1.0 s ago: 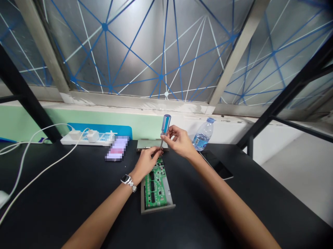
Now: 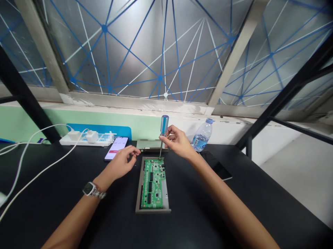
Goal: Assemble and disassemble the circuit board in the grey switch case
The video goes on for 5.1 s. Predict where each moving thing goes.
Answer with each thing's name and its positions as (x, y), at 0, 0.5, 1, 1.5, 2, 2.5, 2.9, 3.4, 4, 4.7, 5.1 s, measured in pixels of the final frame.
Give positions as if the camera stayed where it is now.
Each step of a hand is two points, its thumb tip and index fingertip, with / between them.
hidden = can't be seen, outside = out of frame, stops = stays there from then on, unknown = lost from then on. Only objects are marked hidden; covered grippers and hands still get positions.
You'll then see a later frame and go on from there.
blue-handled screwdriver: (163, 135) (165, 130) (169, 131) (170, 130) (170, 130) (166, 130) (156, 134) (154, 134) (151, 134) stops
left hand: (136, 155)/(140, 154) (135, 166)/(136, 166) (143, 155)/(143, 156) (144, 155)/(144, 153) (144, 155)/(144, 153) (145, 167)/(150, 155) (148, 167)/(152, 156) (149, 165)/(152, 156) (154, 151)/(155, 152) (155, 153)/(153, 149) (154, 152)/(154, 153)
right hand: (161, 138)/(166, 136) (165, 130)/(167, 127) (168, 126)/(173, 127) (172, 124)/(176, 126) (172, 124)/(175, 123) (164, 129)/(168, 128) (152, 136)/(155, 132) (150, 136)/(153, 133) (146, 137)/(153, 137) (148, 144)/(148, 145) (147, 143)/(151, 144)

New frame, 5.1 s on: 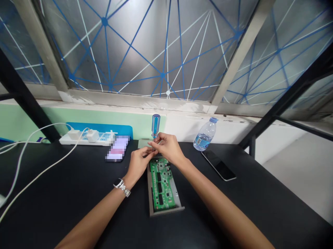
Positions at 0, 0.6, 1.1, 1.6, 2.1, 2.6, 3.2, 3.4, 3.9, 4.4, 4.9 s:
blue-handled screwdriver: (155, 136) (154, 135) (154, 136) (154, 135) (155, 135) (155, 135) (156, 135) (155, 135) (154, 135) (156, 132) (192, 164)
left hand: (157, 152)/(157, 153) (156, 153)/(157, 149) (156, 153)/(157, 154) (156, 153)/(157, 153) (155, 153)/(158, 150) (154, 153)/(159, 150) (154, 153)/(158, 151) (154, 153)/(157, 151) (149, 162)/(155, 152) (149, 162)/(155, 153) (154, 169)/(148, 164)
right hand: (150, 143)/(154, 144) (151, 144)/(149, 144) (149, 143)/(154, 144) (151, 144)/(151, 144) (151, 141)/(150, 140) (152, 140)/(154, 141) (154, 139)/(156, 137) (151, 139)/(159, 137) (149, 137)/(160, 138) (152, 135)/(160, 136) (185, 151)/(191, 155)

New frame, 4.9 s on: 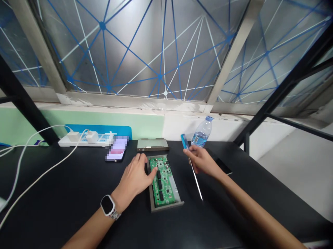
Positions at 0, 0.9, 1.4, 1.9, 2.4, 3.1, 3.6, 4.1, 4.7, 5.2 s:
blue-handled screwdriver: (190, 160) (177, 153) stops
grey switch case base with green circuit board: (163, 182) (155, 179) (154, 170) (154, 163) (148, 166) (146, 165) (144, 170) (142, 165) (156, 152) (153, 159)
grey switch case cover: (153, 145) (151, 144) (159, 131) (167, 152) (164, 156) (161, 161) (159, 166) (157, 160) (156, 156) (152, 165)
left hand: (154, 167)/(148, 162) (145, 166)/(143, 170) (146, 158)/(141, 149) (148, 152)/(144, 143) (148, 152)/(144, 142) (149, 153)/(142, 141) (152, 158)/(145, 143) (147, 150)/(145, 141) (126, 166)/(127, 166) (127, 157)/(129, 160)
right hand: (183, 149)/(189, 153) (160, 149)/(159, 143) (164, 140)/(164, 134) (176, 148)/(168, 152) unknown

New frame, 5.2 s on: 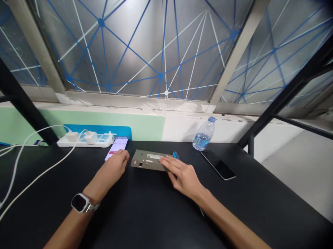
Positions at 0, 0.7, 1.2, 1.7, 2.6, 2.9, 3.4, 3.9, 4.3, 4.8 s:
blue-handled screwdriver: (176, 156) (176, 156) (176, 156) (186, 176) (200, 153) (201, 153) (208, 153) (188, 139) (182, 142) (181, 142)
left hand: (125, 159)/(127, 162) (148, 166)/(151, 168) (147, 166)/(149, 170) (150, 162)/(151, 166) (155, 160)/(155, 163) (156, 161)/(156, 164) (157, 162)/(157, 164) (167, 163)/(166, 164) (166, 164)/(166, 166) (168, 161)/(169, 161)
right hand: (171, 171)/(159, 161) (166, 173)/(156, 164) (165, 174)/(155, 162) (183, 179)/(189, 182) (186, 156)/(184, 157) (187, 157)/(185, 156) (188, 155)/(182, 155) (170, 146)/(174, 154) (167, 150)/(171, 157) (164, 152)/(168, 153)

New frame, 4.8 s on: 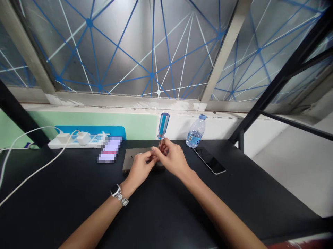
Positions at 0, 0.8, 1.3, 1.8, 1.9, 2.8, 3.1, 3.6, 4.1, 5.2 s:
blue-handled screwdriver: (161, 136) (157, 134) (162, 137) (162, 138) (162, 137) (161, 138) (159, 137) (159, 136) (178, 136) (199, 143)
left hand: (159, 158)/(161, 158) (157, 156)/(159, 157) (160, 158)/(159, 158) (160, 158)/(159, 158) (159, 158)/(160, 160) (161, 160)/(158, 159) (158, 159)/(162, 164) (158, 158)/(161, 158) (145, 169)/(156, 164) (156, 159)/(147, 150)
right hand: (155, 149)/(159, 150) (154, 152)/(154, 146) (156, 150)/(160, 149) (155, 151)/(158, 150) (155, 152)/(154, 145) (156, 152)/(159, 154) (156, 153)/(151, 149) (154, 152)/(152, 144) (165, 145)/(166, 147) (188, 143)/(183, 145)

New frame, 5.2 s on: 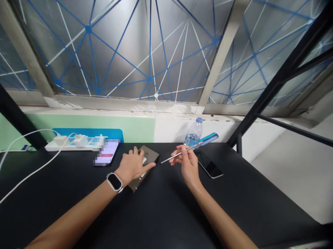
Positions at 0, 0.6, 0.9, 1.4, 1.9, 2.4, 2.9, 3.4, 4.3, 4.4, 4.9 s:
blue-handled screwdriver: (194, 147) (177, 139) (153, 127) (154, 131) (150, 132) stops
grey switch case base with green circuit board: (140, 168) (138, 177) stops
left hand: (152, 163)/(143, 153) (141, 159)/(150, 155) (141, 159)/(148, 156) stops
right hand: (183, 147)/(178, 149) (167, 143)/(163, 145) (146, 132)/(147, 138) (148, 137)/(149, 144) (142, 144)/(150, 143) (143, 144)/(147, 144) (144, 145)/(143, 147) (146, 141)/(146, 145) (143, 144)/(147, 142) stops

